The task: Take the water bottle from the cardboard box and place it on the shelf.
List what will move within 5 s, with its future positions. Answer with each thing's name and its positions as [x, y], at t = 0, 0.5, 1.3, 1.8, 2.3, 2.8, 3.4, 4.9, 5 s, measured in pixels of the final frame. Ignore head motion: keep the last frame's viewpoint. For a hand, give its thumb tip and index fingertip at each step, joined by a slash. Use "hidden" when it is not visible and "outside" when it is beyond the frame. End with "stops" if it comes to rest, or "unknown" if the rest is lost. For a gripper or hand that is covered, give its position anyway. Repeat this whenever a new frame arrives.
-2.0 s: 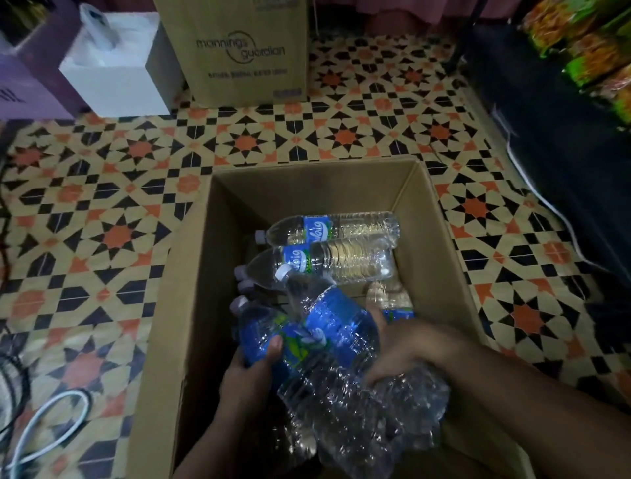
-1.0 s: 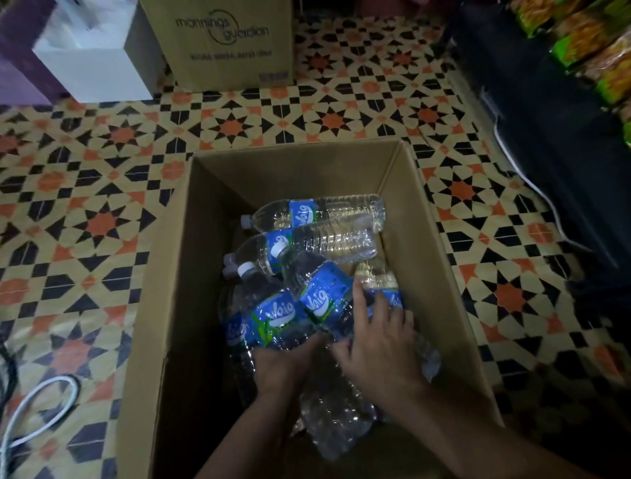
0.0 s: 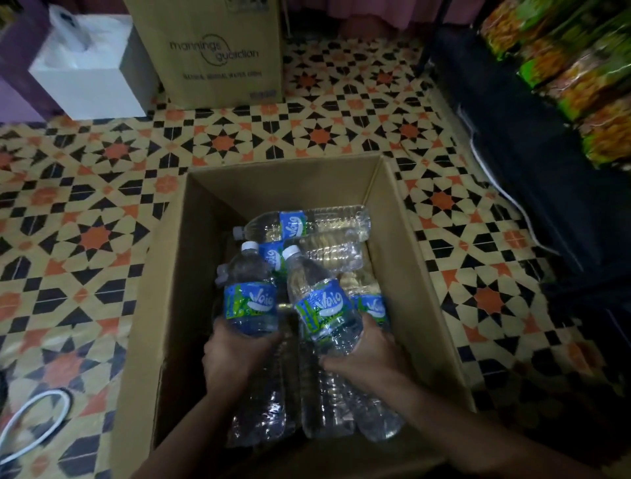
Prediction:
clear water bottle with blue label: [256, 341] [430, 289] hidden hidden hidden hidden hidden hidden hidden
clear water bottle with blue label: [340, 339] [555, 304] hidden hidden hidden hidden hidden hidden hidden
left hand: [287, 327]/[238, 322] [455, 289]/[374, 246] unknown
right hand: [318, 356]/[352, 315] [475, 339]/[525, 287] unknown

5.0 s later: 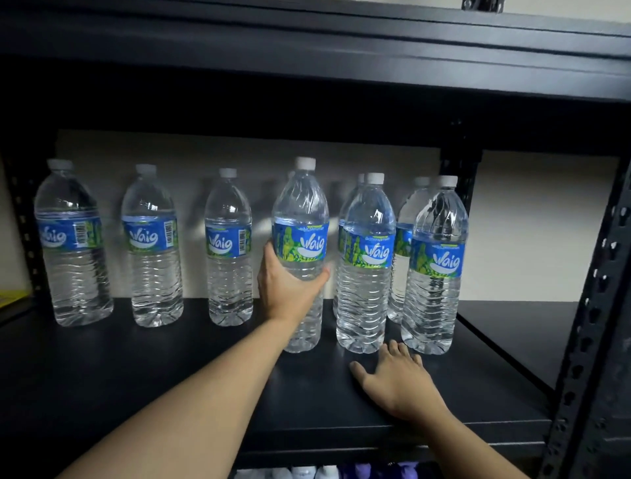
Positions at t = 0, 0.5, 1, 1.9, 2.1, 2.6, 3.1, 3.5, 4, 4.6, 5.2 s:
left hand: [329, 267]/[278, 242] [322, 301]/[272, 268] [314, 320]/[269, 294] [311, 328]/[264, 292] [316, 335]/[269, 294] [315, 334]/[266, 292] [320, 347]/[264, 299] [234, 421]/[233, 388] unknown
right hand: [354, 360]/[380, 342] [354, 361]/[379, 346] [353, 361]/[379, 345] [353, 361]/[378, 350] [353, 361]/[378, 349] [354, 360]/[376, 355] [357, 352]/[381, 356] [350, 370]/[353, 380] unknown

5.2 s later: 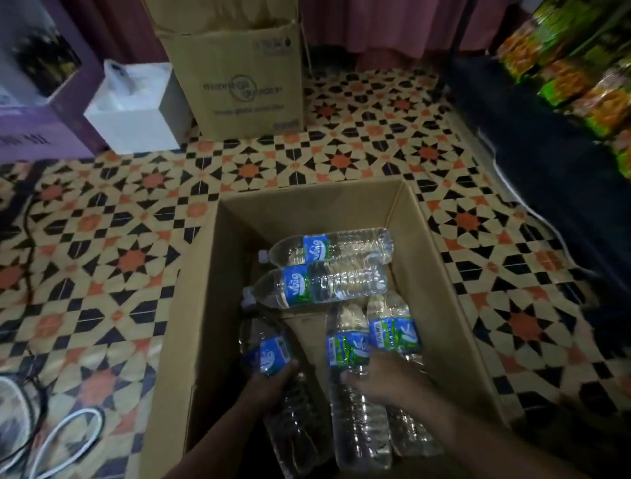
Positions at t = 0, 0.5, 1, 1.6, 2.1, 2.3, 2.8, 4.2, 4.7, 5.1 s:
clear water bottle with blue label: [284, 390] [282, 388] [282, 383] [281, 383] [284, 383] [299, 367] [343, 345] hidden hidden hidden
clear water bottle with blue label: [355, 383] [355, 380] [353, 377] [351, 376] [385, 391] [405, 394] [477, 349] hidden hidden hidden
left hand: [299, 368]/[292, 371] [302, 370]/[292, 375] [309, 362]/[294, 365] [304, 363]/[288, 367] [315, 356]/[268, 364] [326, 345]/[275, 344] [376, 314]/[316, 299] unknown
right hand: [339, 371]/[368, 346] [328, 379]/[367, 349] [326, 375]/[372, 350] [316, 382]/[361, 369] [344, 377]/[372, 364] [366, 374]/[397, 351] [413, 339]/[461, 312] unknown

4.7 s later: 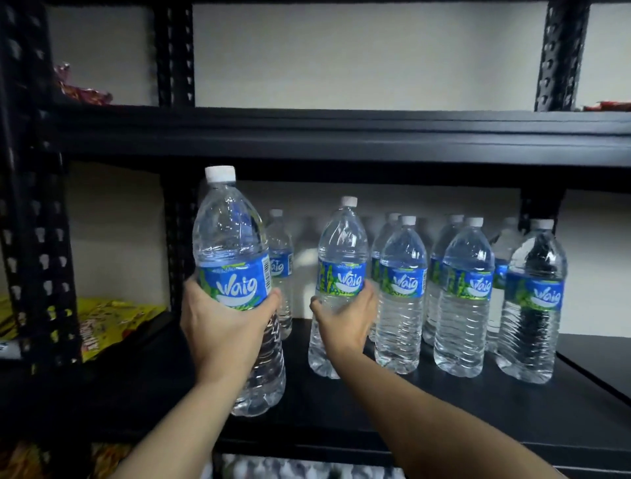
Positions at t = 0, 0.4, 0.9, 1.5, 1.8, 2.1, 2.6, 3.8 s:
clear water bottle with blue label: [239, 296] [217, 301] [222, 306] [235, 305] [244, 306] [256, 310] [271, 285] [266, 288]
left hand: [280, 290]/[217, 273] [259, 294]/[199, 278] [261, 300]/[203, 288] [272, 300]/[217, 286] [280, 303]/[229, 288] [288, 309]/[244, 293] [295, 287]/[258, 269] [288, 344]/[242, 324]
right hand: [313, 300]/[362, 279] [310, 307]/[353, 288] [307, 306]/[355, 288] [305, 319]/[357, 288] [312, 344]/[358, 312] [320, 369]/[349, 347] stops

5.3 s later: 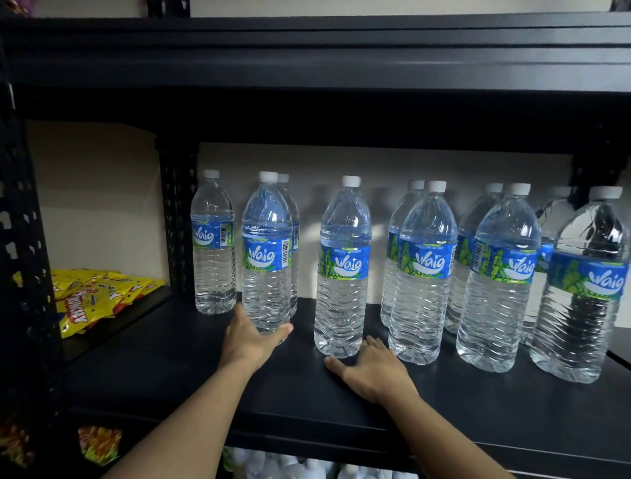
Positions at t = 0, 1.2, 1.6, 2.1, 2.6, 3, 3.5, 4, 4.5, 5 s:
left hand: [291, 323]/[245, 305] outside unknown
right hand: [326, 357]/[360, 334] outside/[140, 465] unknown

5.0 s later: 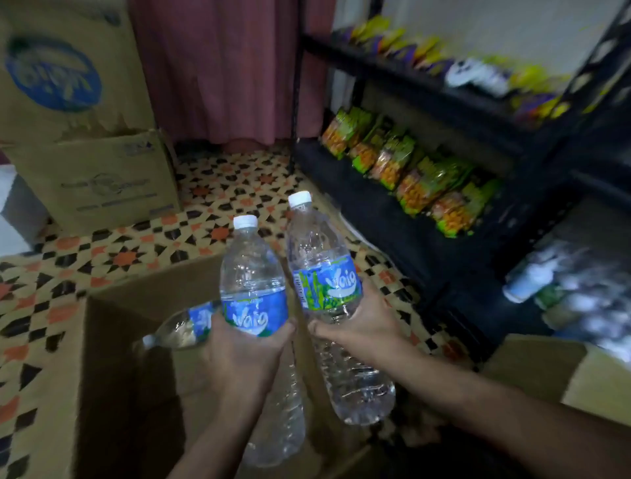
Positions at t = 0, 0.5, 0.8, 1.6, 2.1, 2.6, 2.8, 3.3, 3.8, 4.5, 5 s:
clear water bottle with blue label: [260, 341] [538, 216] outside outside outside outside outside outside outside outside hidden
clear water bottle with blue label: [335, 308] outside outside outside outside outside outside outside outside hidden hidden
left hand: [295, 316]/[247, 308] [621, 202]/[504, 163] outside outside outside outside outside outside outside outside unknown
right hand: [308, 326]/[339, 287] [583, 264]/outside outside outside outside outside outside outside outside unknown

